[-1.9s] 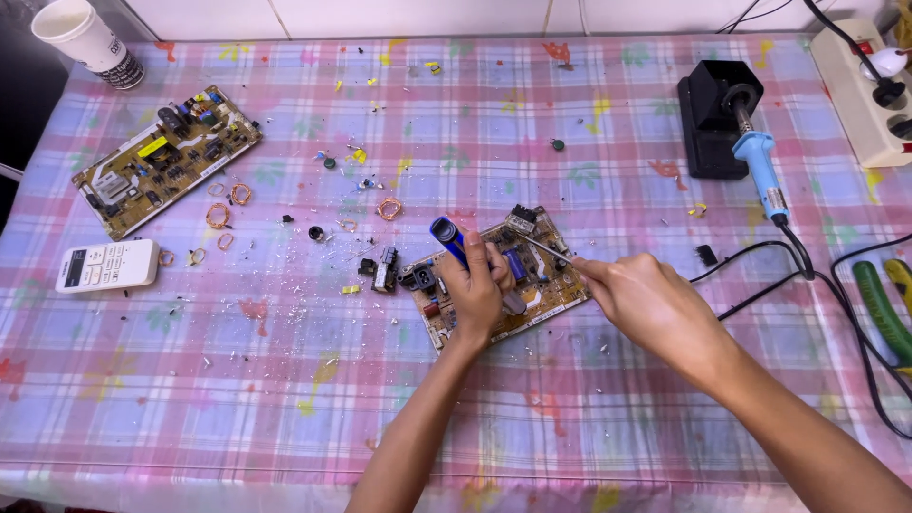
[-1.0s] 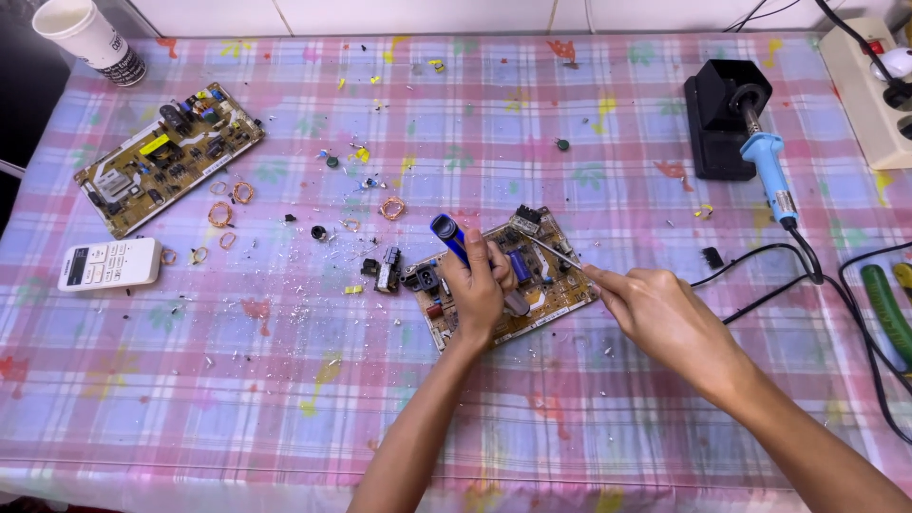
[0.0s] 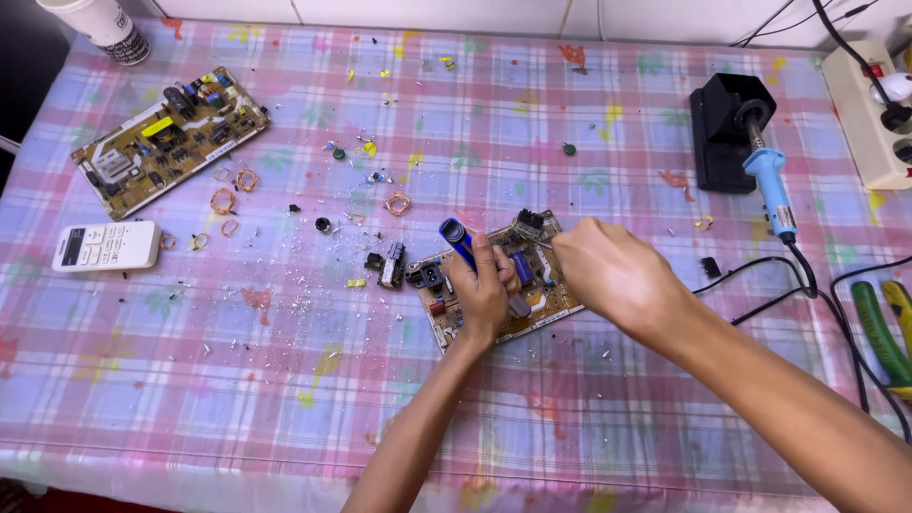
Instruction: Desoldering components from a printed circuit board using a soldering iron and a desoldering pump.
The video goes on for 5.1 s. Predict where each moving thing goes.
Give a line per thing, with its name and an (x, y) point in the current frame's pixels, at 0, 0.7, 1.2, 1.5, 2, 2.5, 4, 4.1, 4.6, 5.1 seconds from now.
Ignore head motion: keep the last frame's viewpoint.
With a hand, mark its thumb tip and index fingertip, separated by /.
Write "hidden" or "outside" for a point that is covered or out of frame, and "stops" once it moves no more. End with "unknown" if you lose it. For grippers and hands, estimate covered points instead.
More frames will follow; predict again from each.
blue and silver desoldering pump: (484, 266) (476, 261) (456, 231) (445, 225) stops
yellow-handled screwdriver: (567, 255) (622, 289) (639, 298) (640, 297) (633, 299) (628, 291) (618, 301) (616, 300) (625, 304) (618, 296)
brown circuit board with blue capacitor: (500, 282) (511, 293) (511, 286) (511, 286) (511, 285) (510, 282) (527, 293) stops
left hand: (475, 238)/(498, 266) (522, 278)/(500, 254) (518, 278)/(484, 233) (504, 242)/(466, 227) (468, 228)/(460, 205) (498, 253)/(484, 241) (544, 245)/(529, 236) (541, 245)/(528, 232) (538, 244)/(527, 232) (525, 244)/(525, 242)
right hand: (579, 258)/(575, 277) (639, 306)/(622, 286) (650, 320)/(642, 298) (649, 318)/(642, 296) (644, 320)/(638, 299) (638, 323)/(637, 291) (636, 332)/(625, 301) (633, 331)/(621, 301) (643, 333)/(632, 304) (634, 326)/(625, 298)

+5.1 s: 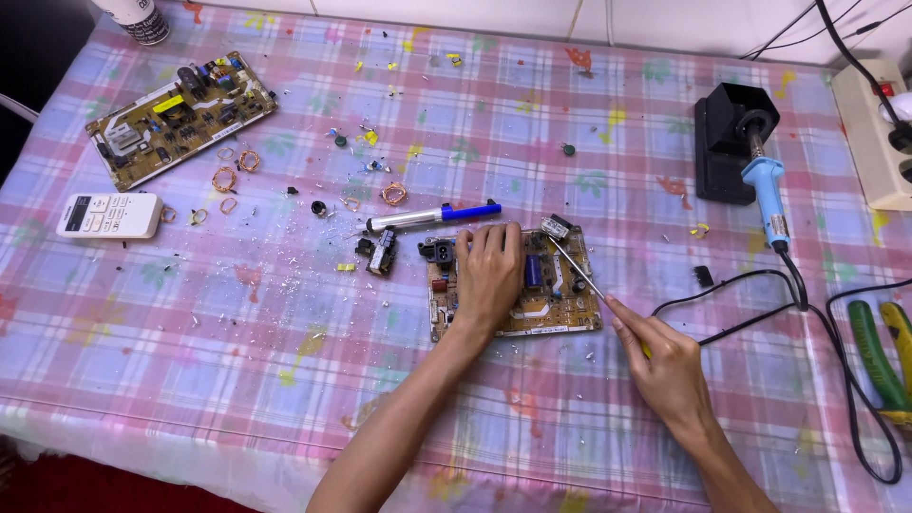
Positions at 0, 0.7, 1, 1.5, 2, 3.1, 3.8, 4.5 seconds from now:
yellow-handled screwdriver: (603, 296) (601, 291) (603, 293) (619, 290) (617, 287) (612, 256) (598, 283) (590, 274)
right hand: (617, 328)/(610, 299) (613, 321)/(607, 292) (615, 314)/(600, 293) (633, 320)/(625, 296) (627, 312)/(622, 286) (619, 277)/(613, 253) (611, 311)/(601, 282) (599, 287)/(595, 282)

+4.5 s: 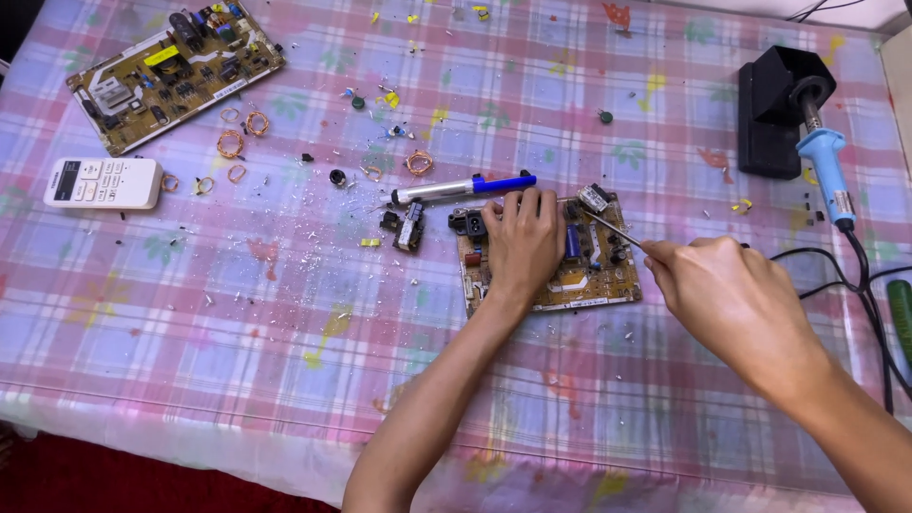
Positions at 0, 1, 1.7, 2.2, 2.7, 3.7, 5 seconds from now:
yellow-handled screwdriver: (646, 249) (651, 233) (641, 226) (635, 222) (641, 231) (644, 245) (683, 272)
brown circuit board with blue capacitor: (547, 255) (548, 255) (550, 253) (547, 254) (546, 253) (549, 251) (559, 272)
left hand: (556, 208)/(549, 200) (559, 207)/(548, 200) (543, 213)/(549, 205) (541, 211)/(545, 203) (545, 216)/(545, 209) (540, 211)/(546, 198) (582, 228)/(562, 203)
right hand: (658, 263)/(648, 258) (667, 250)/(657, 233) (697, 246)/(680, 261) (676, 234)/(662, 253) (646, 237)/(652, 251) (700, 274)/(646, 234) (699, 284)/(673, 286)

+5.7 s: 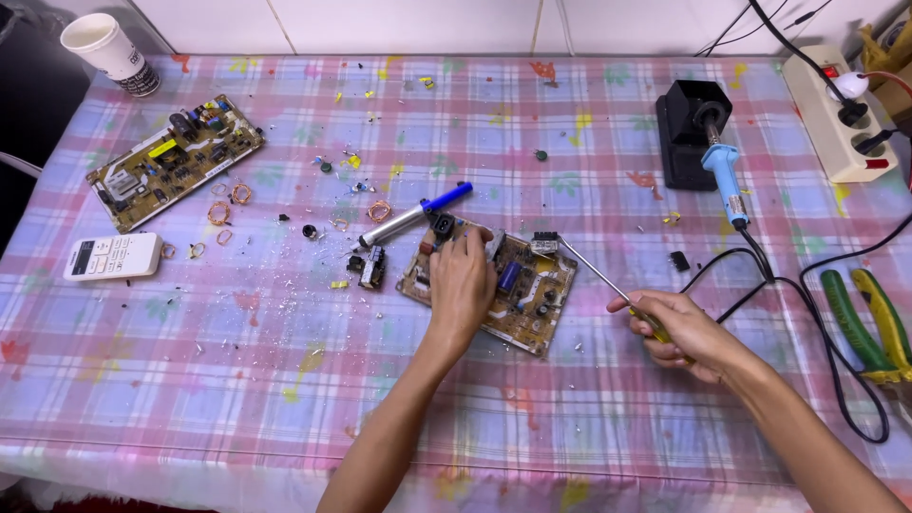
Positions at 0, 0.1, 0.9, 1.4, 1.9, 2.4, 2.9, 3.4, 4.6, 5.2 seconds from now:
yellow-handled screwdriver: (623, 296) (621, 309) (624, 365) (601, 370) (610, 363) (626, 362) (599, 347) (576, 336) (581, 339) (565, 311)
brown circuit board with blue capacitor: (487, 286) (484, 280) (496, 279) (508, 268) (506, 255) (506, 255) (502, 249) (500, 242) (500, 245) (497, 229)
left hand: (489, 268)/(486, 245) (485, 263)/(482, 242) (482, 271)/(520, 253) (488, 249)/(490, 239) (516, 336)/(522, 275) (519, 340)/(530, 288) (477, 306)/(505, 278) (485, 307)/(495, 273) (434, 296)/(432, 265) (436, 259)/(435, 242)
right hand: (633, 301)/(611, 304) (630, 314)/(607, 316) (635, 377)/(628, 373) (610, 377)/(602, 383) (620, 379)/(612, 361) (639, 382)/(631, 363) (616, 375)/(597, 340) (593, 359)/(578, 340) (590, 354)/(576, 340) (579, 332)/(568, 317)

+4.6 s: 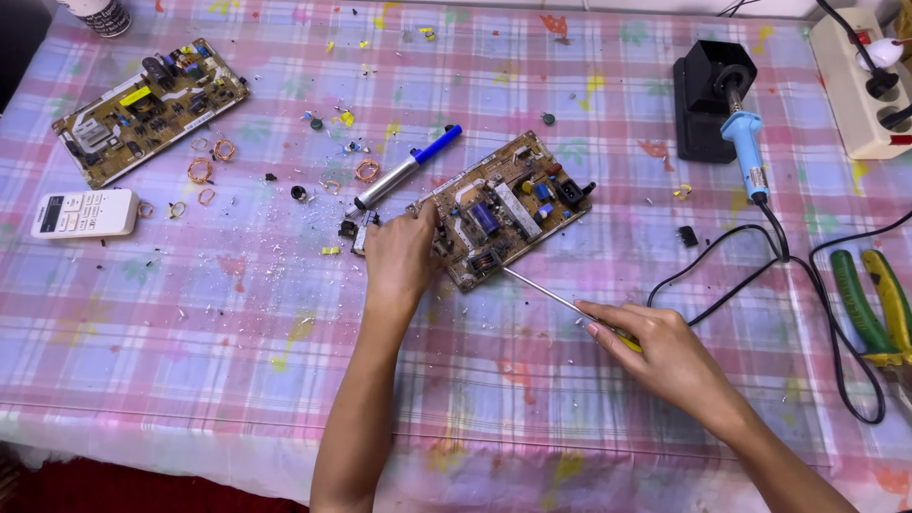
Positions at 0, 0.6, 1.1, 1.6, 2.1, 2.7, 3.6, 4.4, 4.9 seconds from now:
yellow-handled screwdriver: (583, 312) (567, 283) (548, 281) (611, 282) (590, 275) (597, 235) (578, 196) (592, 193) (637, 268)
brown circuit board with blue capacitor: (500, 212) (499, 195) (493, 201) (491, 201) (477, 212) (506, 243) (513, 280) (514, 272) (515, 273)
left hand: (430, 264)/(429, 232) (433, 226)/(432, 207) (451, 212)/(446, 202) (449, 222)/(456, 208) (455, 226)/(456, 209) (511, 263)/(512, 250) (533, 289)/(526, 240) (509, 301)/(520, 244) (519, 300)/(517, 241)
right hand: (592, 328)/(577, 314) (582, 305)/(570, 290) (562, 297)/(552, 288) (617, 300)/(619, 279) (598, 295)/(593, 282) (604, 252)/(599, 238) (589, 257)/(590, 209) (602, 230)/(605, 199) (658, 301)/(647, 265)

